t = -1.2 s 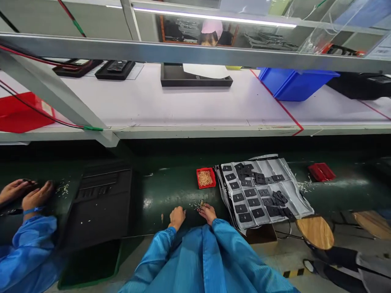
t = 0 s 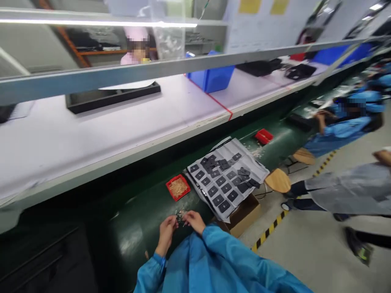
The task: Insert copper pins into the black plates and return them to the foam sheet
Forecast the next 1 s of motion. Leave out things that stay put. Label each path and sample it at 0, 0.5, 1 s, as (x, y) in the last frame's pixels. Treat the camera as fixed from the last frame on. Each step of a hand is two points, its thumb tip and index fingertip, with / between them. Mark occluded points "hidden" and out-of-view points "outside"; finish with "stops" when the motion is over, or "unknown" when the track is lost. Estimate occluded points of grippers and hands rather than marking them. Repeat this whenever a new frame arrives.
left hand: (175, 216)/(175, 217) (179, 221)/(178, 221) (180, 224)/(178, 223)
right hand: (185, 211)/(184, 209) (182, 219)/(182, 216) (181, 224)/(181, 220)

